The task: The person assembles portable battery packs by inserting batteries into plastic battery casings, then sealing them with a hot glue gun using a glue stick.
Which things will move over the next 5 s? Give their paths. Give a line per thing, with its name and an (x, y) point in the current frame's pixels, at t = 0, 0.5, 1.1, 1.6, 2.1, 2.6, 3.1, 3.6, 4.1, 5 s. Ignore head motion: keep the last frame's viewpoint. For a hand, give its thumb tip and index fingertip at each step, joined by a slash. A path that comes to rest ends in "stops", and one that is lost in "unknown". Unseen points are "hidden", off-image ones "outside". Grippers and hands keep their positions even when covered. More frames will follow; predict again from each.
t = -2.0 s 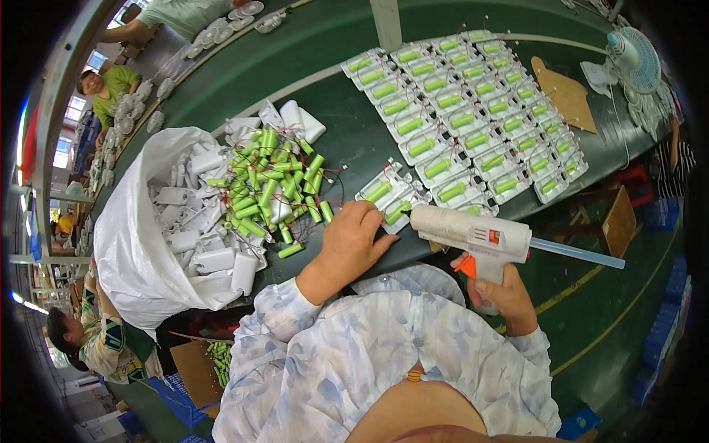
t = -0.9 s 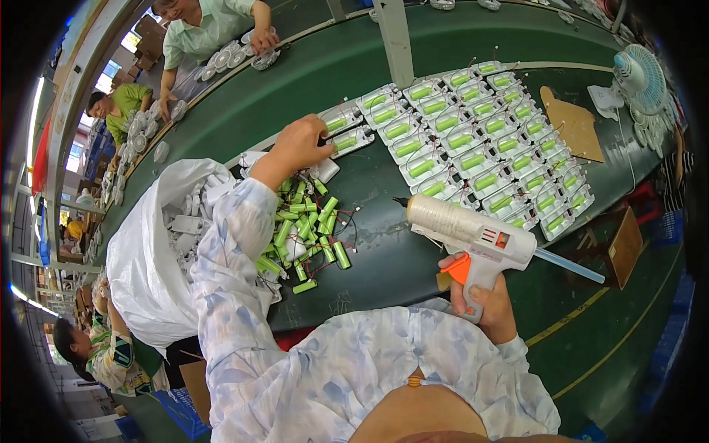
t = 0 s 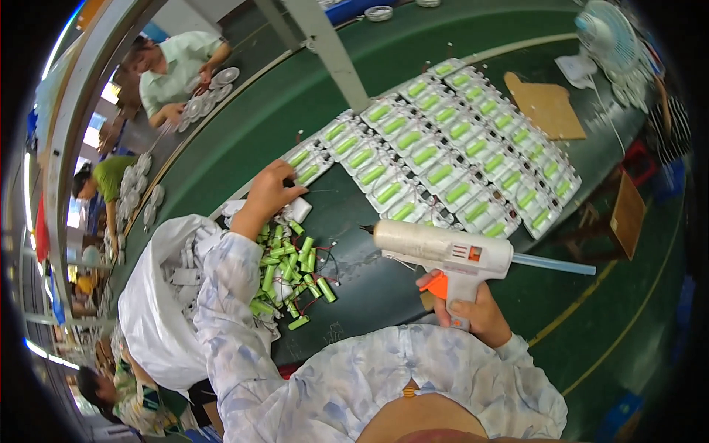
white hot glue gun: (454, 257) (443, 249) (420, 256) (428, 251) (422, 246) (428, 246) (470, 243) (468, 239) (459, 248) (469, 255)
white plastic battery casing: hidden hidden hidden hidden hidden hidden (288, 267) (317, 279) (322, 300) (332, 275)
white plastic battery casing: hidden hidden hidden hidden (300, 203) (312, 197) (353, 254) (365, 268) (365, 268) (376, 264)
white plastic battery casing: hidden hidden hidden hidden hidden (308, 210) (362, 272) (379, 290) (370, 300) (404, 293)
green battery with wires: hidden hidden hidden (288, 236) (288, 236) (328, 220) (327, 229) stops
left hand: (302, 190)/(292, 179) (290, 185)/(281, 172) (263, 182)/(267, 166) (246, 136)/(246, 114) (283, 218)/(292, 192) (296, 223)/(297, 198) (342, 280)/(340, 278) (366, 308)/(365, 300) (369, 318)/(363, 317) (367, 276)/(366, 275)
right hand: (450, 306)/(431, 272) (447, 301)/(422, 276) (417, 308)/(397, 280) (421, 301)/(409, 270) (420, 294)/(407, 267) (423, 299)/(410, 266) (458, 298)/(439, 262) (454, 293)/(439, 259) (449, 301)/(434, 266) (454, 309)/(441, 275)

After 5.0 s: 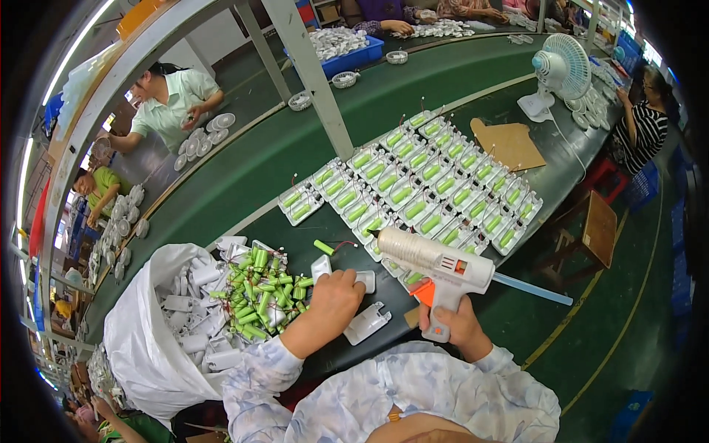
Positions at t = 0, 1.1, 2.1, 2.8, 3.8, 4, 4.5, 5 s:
white hot glue gun: (443, 264) (450, 256) (459, 253) (456, 257) (451, 253) (443, 257) (418, 285) (425, 282)
white plastic battery casing: (321, 269) (321, 269) (346, 274) (349, 275) (356, 283) stops
white plastic battery casing: (361, 281) (371, 284) (371, 283) (376, 288) (377, 298) stops
white plastic battery casing: (367, 323) (367, 323) (367, 323) (393, 307) (390, 314) stops
green battery with wires: (323, 247) (323, 247) (323, 247) (323, 247) (325, 243) (331, 250) (336, 258) (342, 268)
left hand: (353, 295)/(352, 294) (380, 306)/(370, 301) (337, 264)/(346, 253) (383, 309)/(363, 287) (313, 244)/(321, 229) (325, 254)/(325, 246) (343, 248)/(341, 242) (345, 256)/(344, 253)
right hand: (435, 312)/(420, 285) (442, 303)/(429, 271) (449, 304)/(436, 273) (448, 305)/(438, 270) (446, 301)/(436, 266) (447, 305)/(437, 279) (429, 323)/(421, 300) (431, 323)/(427, 306)

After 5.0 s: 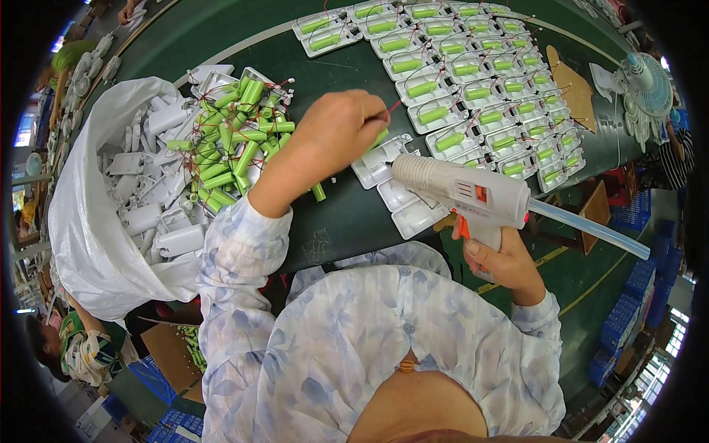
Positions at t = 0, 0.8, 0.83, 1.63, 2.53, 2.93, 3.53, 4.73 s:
white hot glue gun: (470, 193) (474, 189) (474, 188) (483, 200) (488, 221) (489, 224) (491, 219) (494, 225)
green battery with wires: (378, 138) (380, 163) stops
green battery with wires: hidden hidden hidden (327, 118) (378, 158) (399, 176) (405, 185) (405, 185)
left hand: (379, 123)/(377, 118) (374, 136)/(379, 121) (371, 135)/(377, 120) (317, 125)/(319, 115) (339, 227)/(350, 221) (397, 180)/(405, 171) (366, 174)/(374, 166) (270, 186)/(261, 167)
right hand: (467, 247)/(458, 220) (469, 241)/(458, 220) (468, 239)/(457, 219) (480, 252)/(466, 227) (484, 270)/(473, 248) (484, 275)/(474, 240) (482, 269)/(471, 247) (487, 276)/(473, 247)

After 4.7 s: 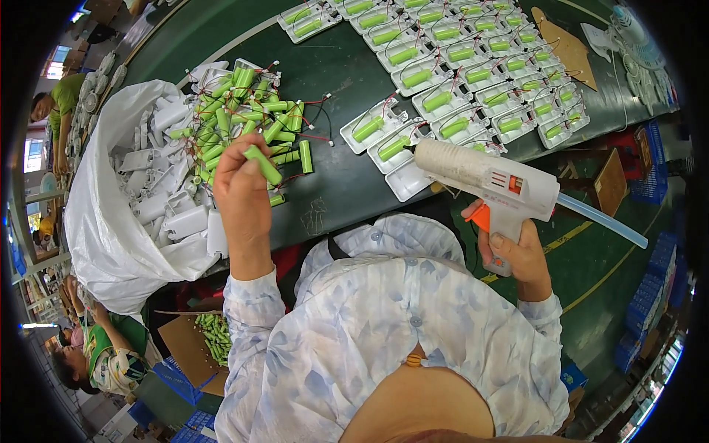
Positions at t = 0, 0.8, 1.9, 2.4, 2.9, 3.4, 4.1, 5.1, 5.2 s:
white hot glue gun: (494, 182) (495, 208) (502, 210) (498, 214) (494, 204) (491, 191) (490, 163) (488, 149) (488, 149)
white plastic battery casing: (371, 127) (371, 127) (371, 127) (371, 127) (369, 120) (348, 96) (322, 43) stops
white plastic battery casing: (397, 148) (397, 148) (397, 148) (397, 148) (392, 143) (372, 116) (335, 60) (328, 60) (328, 60)
white plastic battery casing: (411, 178) (411, 178) (411, 178) (411, 178) (402, 175) (384, 145) (352, 80) (347, 75) (347, 75)
green battery with wires: (368, 128) (368, 128) (368, 128) (368, 128) (365, 122) (344, 98) (317, 45) stops
green battery with wires: (394, 148) (394, 148) (394, 148) (394, 148) (387, 144) (366, 117) (331, 61) (324, 61) (324, 61)
green battery with wires: (264, 165) hidden (409, 177) (405, 176) (396, 175) (377, 146) (345, 82) (342, 76) (342, 76)
left hand: (262, 159)/(254, 142) (349, 199)/(343, 185) (397, 174)/(399, 161) (391, 204)/(385, 177) (385, 203)/(375, 172) (366, 173)/(351, 144) (336, 102)/(320, 80) (297, 66)/(291, 46) (297, 65)/(291, 44)
right hand: (493, 236)/(476, 208) (494, 261)/(484, 236) (495, 262)/(485, 234) (494, 263)/(484, 235) (493, 256)/(477, 230) (490, 246)/(470, 218) (491, 217)/(466, 189) (494, 204)/(463, 170) (495, 204)/(464, 169)

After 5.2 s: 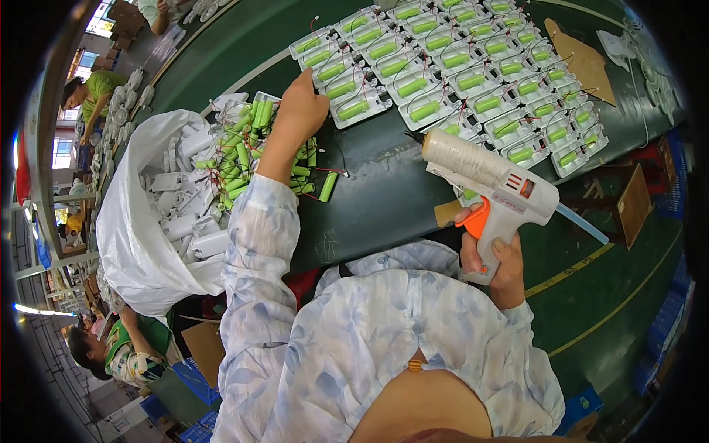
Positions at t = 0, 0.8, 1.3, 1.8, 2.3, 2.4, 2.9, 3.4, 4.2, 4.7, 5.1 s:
white hot glue gun: (496, 184) (483, 163) (476, 157) (455, 148) (437, 150) (438, 153) (433, 143) (437, 146) (441, 139) (446, 144) (461, 142)
green battery with wires: (328, 187) (343, 193) (329, 211) (336, 213) stops
white plastic battery casing: hidden hidden hidden (218, 238) (218, 238) (218, 238) (220, 227) (216, 227) (219, 226) (199, 224) (231, 220)
left hand: (315, 94)/(309, 73) (335, 201)/(331, 196) (324, 213)/(324, 188) (224, 247)/(192, 210) (229, 242)/(200, 206) (234, 243)/(204, 207) (232, 236)/(210, 197) (226, 232)/(206, 202) (231, 233)/(214, 200) (208, 227)/(188, 204) (249, 217)/(222, 190)
right hand: (499, 241)/(473, 203) (488, 230)/(457, 184) (481, 223)/(455, 176) (467, 214)/(441, 171) (443, 216)/(419, 174) (444, 219)/(420, 177) (438, 209)/(415, 170) (441, 209)/(419, 170) (447, 207)/(426, 163) (453, 210)/(431, 166) (464, 210)/(440, 162)

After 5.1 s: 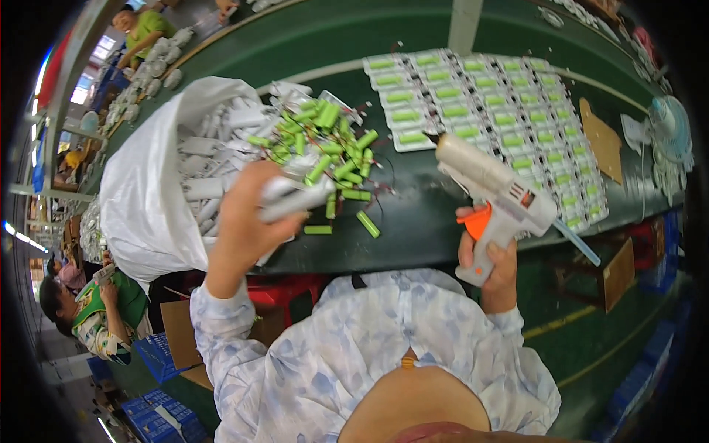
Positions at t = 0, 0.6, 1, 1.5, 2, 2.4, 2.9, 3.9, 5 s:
white hot glue gun: (498, 190) (528, 203) (522, 196) (518, 203) (522, 208) (543, 208) (529, 218) (531, 210) (530, 207)
white plastic battery casing: (301, 197) (408, 172) (434, 181) (434, 181) (434, 181) (434, 181) (434, 181) (434, 181) (425, 167)
white plastic battery casing: (288, 207) (414, 204) (418, 220) (419, 222) (419, 214) (468, 243) (459, 228) (443, 230) (443, 230)
white plastic battery casing: hidden hidden (421, 197) (422, 203) (422, 203) (422, 203) (422, 203) (396, 204) (436, 197)
white plastic battery casing: (279, 188) (351, 161) (371, 184) (371, 184) (371, 184) (371, 184) (371, 184) (371, 184) hidden
left hand: (295, 211)/(280, 176) (397, 207)/(414, 196) (407, 253)/(415, 220) (413, 243)/(419, 194) (415, 234)/(430, 196) (451, 253)/(475, 228) (428, 241)/(434, 231) (387, 214)/(378, 218) (409, 204)/(423, 189)
right hand: (492, 246)/(475, 203) (515, 254)/(499, 215) (509, 248)/(492, 209) (508, 253)/(491, 215) (511, 258)/(496, 219) (527, 256)/(510, 219) (511, 261)/(494, 224) (516, 258)/(504, 217) (517, 256)/(501, 218)

